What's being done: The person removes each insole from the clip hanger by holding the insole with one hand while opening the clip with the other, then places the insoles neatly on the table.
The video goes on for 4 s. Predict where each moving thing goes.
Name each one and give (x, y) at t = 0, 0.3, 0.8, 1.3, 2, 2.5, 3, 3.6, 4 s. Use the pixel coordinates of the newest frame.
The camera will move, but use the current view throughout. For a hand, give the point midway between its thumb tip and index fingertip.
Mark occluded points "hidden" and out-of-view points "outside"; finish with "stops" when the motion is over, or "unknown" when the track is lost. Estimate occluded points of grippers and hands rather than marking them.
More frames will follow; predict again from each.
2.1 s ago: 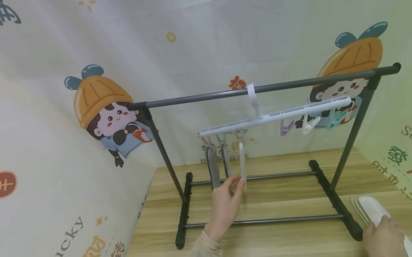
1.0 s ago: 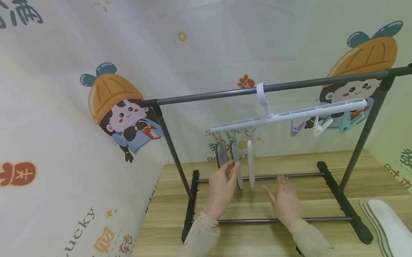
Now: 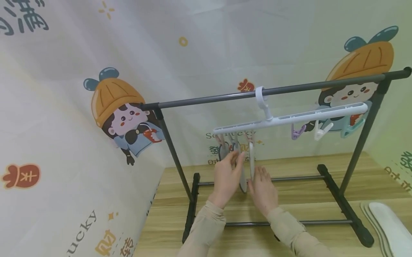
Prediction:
white insole: (252, 163) (252, 165) (254, 170) (254, 172) (259, 173) (269, 178) (282, 183) (302, 184) (307, 179)
left hand: (234, 150) (240, 142) (246, 142) (245, 142) (245, 140) (244, 140) (246, 139) (236, 154) (227, 171)
right hand: (244, 170) (245, 170) (247, 174) (248, 175) (254, 176) (266, 185) (278, 190) (296, 192) (305, 191)

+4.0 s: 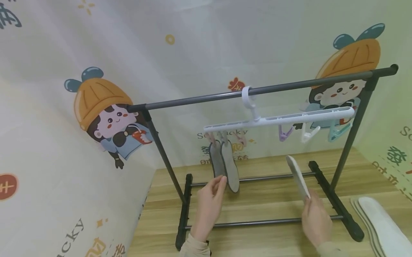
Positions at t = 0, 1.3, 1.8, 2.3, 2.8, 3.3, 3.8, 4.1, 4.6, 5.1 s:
white insole: (299, 178) hidden hidden hidden (384, 225) stops
grey and dark blue insole: (230, 166) (230, 166) (230, 166) (230, 166) (230, 166) (230, 166) (227, 180) (231, 183) (230, 188) (233, 188)
left hand: (218, 172) (215, 181) (214, 182) (212, 181) (212, 175) (214, 163) (219, 154) (223, 152) stops

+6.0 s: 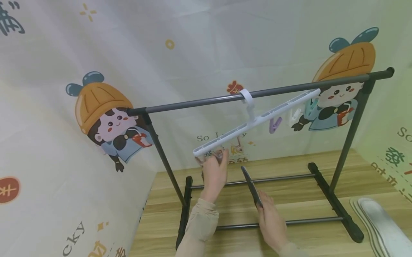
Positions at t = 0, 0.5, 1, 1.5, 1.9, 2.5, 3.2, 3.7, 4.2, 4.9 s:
grey and dark blue insole: (252, 188) (281, 188) (303, 189) (332, 201) (353, 206) hidden hidden (383, 225) (377, 224) (377, 224)
left hand: (220, 155) (219, 162) (222, 177) (226, 184) (226, 190) (226, 194) (227, 202) (228, 205) (209, 204) (190, 188)
right hand: (251, 193) (277, 196) (300, 199) (327, 207) (351, 214) unknown

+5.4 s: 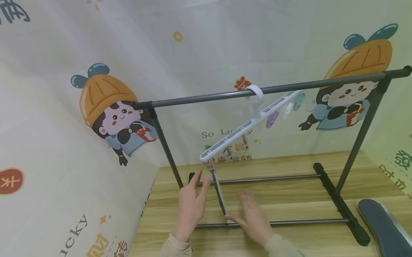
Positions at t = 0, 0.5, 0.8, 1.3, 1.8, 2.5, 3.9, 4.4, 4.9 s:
grey and dark blue insole: (219, 193) (219, 193) (219, 193) (223, 196) (227, 196) (230, 197) (255, 198) (283, 197) (321, 205)
white clip hanger: (257, 119) (257, 119) (256, 119) (258, 119) (256, 122) (253, 121) (248, 123) stops
left hand: (201, 169) (211, 159) (211, 161) (211, 163) (208, 164) (207, 162) (211, 185) (213, 190) (212, 191)
right hand: (227, 197) (219, 198) (217, 198) (219, 197) (222, 196) (232, 199) (255, 203) (281, 203) (317, 207)

